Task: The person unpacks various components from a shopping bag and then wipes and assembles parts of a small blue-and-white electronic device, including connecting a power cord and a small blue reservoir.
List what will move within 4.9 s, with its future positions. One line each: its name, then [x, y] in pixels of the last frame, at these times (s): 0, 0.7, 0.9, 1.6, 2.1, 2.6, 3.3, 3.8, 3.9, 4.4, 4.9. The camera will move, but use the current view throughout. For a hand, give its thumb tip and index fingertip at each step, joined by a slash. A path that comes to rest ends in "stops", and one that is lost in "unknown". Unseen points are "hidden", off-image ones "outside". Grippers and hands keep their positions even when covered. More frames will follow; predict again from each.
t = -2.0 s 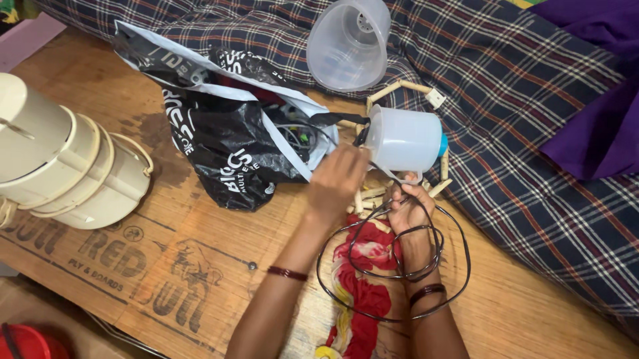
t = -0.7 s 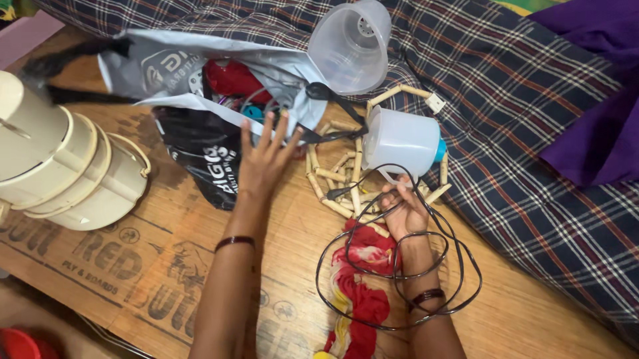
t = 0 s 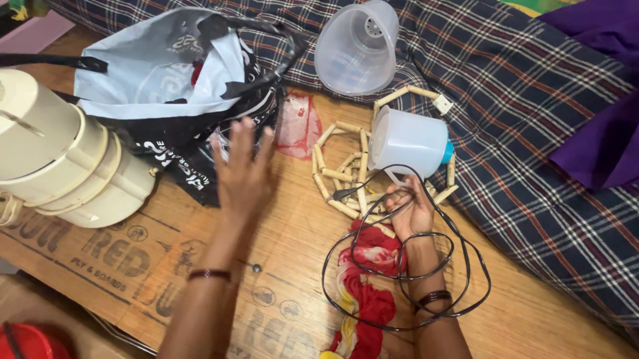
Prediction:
translucent steamer jug with blue lid: [410, 145] [410, 146] [404, 148] [284, 185] [292, 182] [284, 161] stops
black power cord with plug: [407, 254] [407, 258] [405, 260] [322, 291] [319, 294] [303, 283] [323, 267] [310, 268] [311, 267] [330, 261] [335, 255]
red, white and yellow cloth: [365, 289] [365, 289] [365, 289] [365, 289] [365, 289] [365, 289] [365, 289] [369, 297] [371, 294] [451, 218] [428, 246]
left hand: [270, 153]/[268, 126] [264, 185]/[261, 173] [267, 181]/[265, 171] [244, 177]/[265, 168] [260, 175]/[268, 162] [285, 179]/[260, 158] [315, 237]/[312, 226] [277, 195]/[280, 185] [271, 189]/[274, 180] [298, 183]/[304, 181] [308, 189]/[314, 182]
right hand: [416, 181]/[409, 180] [412, 182]/[401, 183] [407, 184]/[398, 186] [304, 221]/[299, 225] [310, 207]/[313, 203] [331, 192]/[336, 158] [377, 254]/[384, 223] [372, 267]/[371, 242] [376, 258]/[374, 249] [513, 196]/[513, 195] [486, 193]/[488, 186]

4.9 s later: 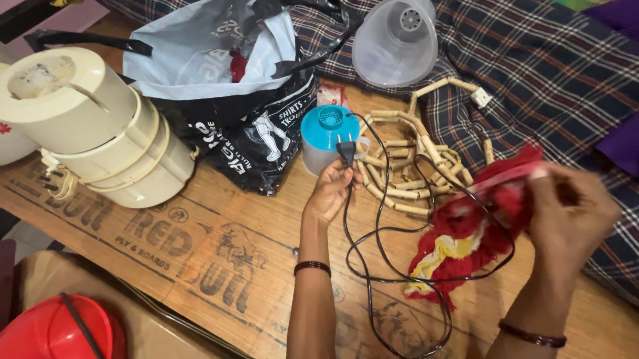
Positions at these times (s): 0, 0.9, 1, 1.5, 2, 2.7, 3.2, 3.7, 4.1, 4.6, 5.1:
black power cord with plug: [374, 234] [367, 244] [360, 244] [363, 255] [355, 259] [353, 259] [336, 263] stops
red, white and yellow cloth: [474, 224] [457, 220] [404, 240] [404, 246] [405, 248] [401, 254] [397, 249] stops
left hand: [350, 169]/[354, 163] [348, 168]/[351, 162] [345, 169]/[350, 161] [351, 177]/[353, 167] [352, 183]/[363, 162] [332, 166]/[339, 153] [281, 160]/[298, 145] [371, 184]/[377, 167] [370, 181]/[380, 177] [378, 186]/[385, 170] [379, 183]/[379, 160]
right hand: [545, 168]/[548, 160] [482, 190]/[494, 181] [394, 183]/[396, 178] [379, 182]/[364, 174] [360, 187]/[349, 189] [351, 199]/[345, 209] [368, 185]/[359, 191] [376, 176]/[383, 168] [382, 175]/[381, 173] [397, 170]/[390, 172] [385, 172]/[377, 173]

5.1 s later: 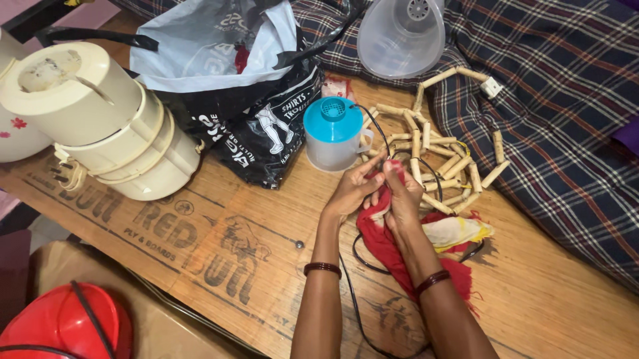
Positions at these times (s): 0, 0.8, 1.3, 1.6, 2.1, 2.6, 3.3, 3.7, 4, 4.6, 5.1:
black power cord with plug: [341, 259] [340, 255] [356, 245] [359, 216] [336, 193] [359, 152] [327, 194] [356, 149] [374, 144] [329, 168] [349, 122]
red, white and yellow cloth: [397, 242] [396, 242] [395, 244] [394, 245] [404, 249] [409, 242] [411, 256] [421, 244] [417, 243] [415, 242] [418, 230]
left hand: [383, 177]/[384, 154] [365, 173]/[381, 160] [346, 154]/[364, 154] [324, 151]/[344, 145] [244, 148]/[259, 130] [352, 141]/[378, 142] [231, 185]/[247, 179] [320, 143]/[311, 112] [408, 143]/[429, 144] [262, 156]/[273, 148] [384, 128]/[347, 89]
right hand: [389, 166]/[381, 167] [375, 178]/[369, 169] [369, 176]/[361, 182] [361, 193]/[357, 203] [367, 212]/[366, 220] [376, 172]/[369, 171] [395, 217]/[395, 222] [432, 177]/[427, 180] [412, 166]/[407, 165] [406, 187]/[400, 187] [404, 156]/[400, 155]

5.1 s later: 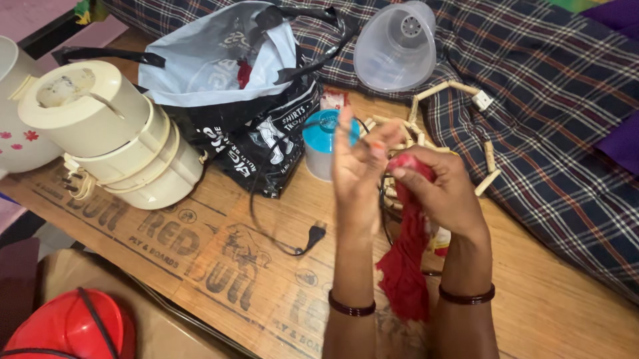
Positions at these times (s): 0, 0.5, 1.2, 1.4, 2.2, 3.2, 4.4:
black power cord with plug: [344, 140] [341, 168] [345, 137] [348, 131] [333, 164] [344, 161] [329, 143]
left hand: [376, 146]/[342, 110] [349, 151]/[376, 164] [346, 145]/[338, 123] [394, 144]/[412, 141] [296, 156]/[302, 153] [330, 153]/[338, 153] [368, 146]/[390, 146]
right hand: [396, 172]/[393, 171] [388, 190]/[380, 171] [425, 158]/[423, 167] [411, 157]/[407, 158] [409, 180]/[409, 185] [386, 180]/[388, 186] [390, 167]/[386, 167]

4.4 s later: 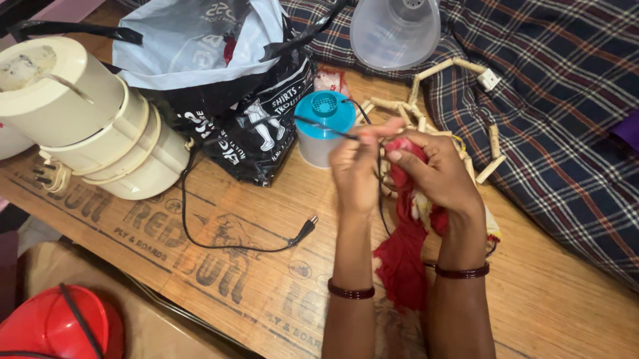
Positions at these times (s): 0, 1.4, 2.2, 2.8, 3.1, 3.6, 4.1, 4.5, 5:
black power cord with plug: [324, 128] [302, 154] [301, 134] [268, 166] [266, 160] [278, 159] [280, 164] [279, 202] [274, 187]
red, white and yellow cloth: [407, 229] [409, 231] [409, 209] [402, 214] [403, 212] [401, 218] [411, 212] [401, 205] [424, 209]
left hand: [367, 131]/[391, 129] [311, 140]/[335, 140] [387, 129]/[409, 120] [281, 151]/[302, 141] [333, 138]/[341, 125] [342, 149]/[359, 158] [272, 157]/[291, 158] [355, 161]/[348, 148] [362, 175]/[369, 179]
right hand: [392, 153]/[387, 153] [396, 165]/[392, 162] [403, 145]/[399, 138] [371, 178]/[364, 174] [385, 161]/[379, 157] [375, 176]/[373, 183] [399, 185]/[392, 186] [393, 174]/[389, 168] [379, 197]/[378, 188]

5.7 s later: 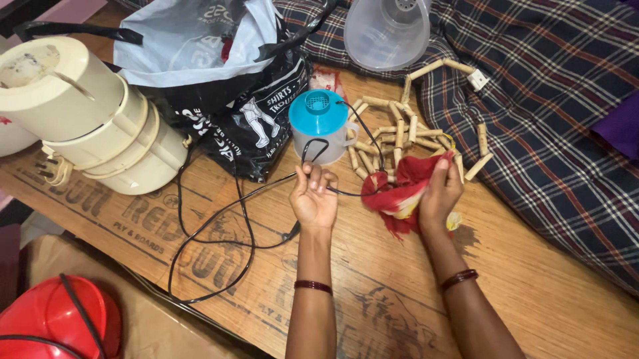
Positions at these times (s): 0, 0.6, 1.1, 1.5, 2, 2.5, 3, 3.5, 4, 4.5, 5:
black power cord with plug: [265, 187] [260, 191] [260, 191] [259, 188] [261, 187] [259, 188] [259, 185] [261, 185] [256, 185] stops
red, white and yellow cloth: [404, 192] [407, 194] [399, 192] [389, 193] [394, 169] [370, 193] [377, 191] [377, 194] [378, 179] stops
left hand: [294, 167]/[306, 172] [369, 200]/[372, 197] [365, 181]/[373, 176] [377, 198]/[384, 191] [365, 200]/[369, 196] [348, 161]/[348, 146] [367, 186]/[369, 164] [380, 192]/[382, 178] [372, 188]/[368, 165] [358, 179]/[360, 164] [346, 157]/[335, 141]
right hand: [444, 161]/[430, 169] [432, 161]/[439, 166] [429, 156]/[424, 155] [400, 164]/[412, 158] [399, 111]/[408, 108] [365, 164]/[371, 159] [385, 162]/[388, 157] [372, 168]/[379, 163] [352, 117]/[360, 114] [330, 108]/[330, 102] [337, 115]/[344, 112]

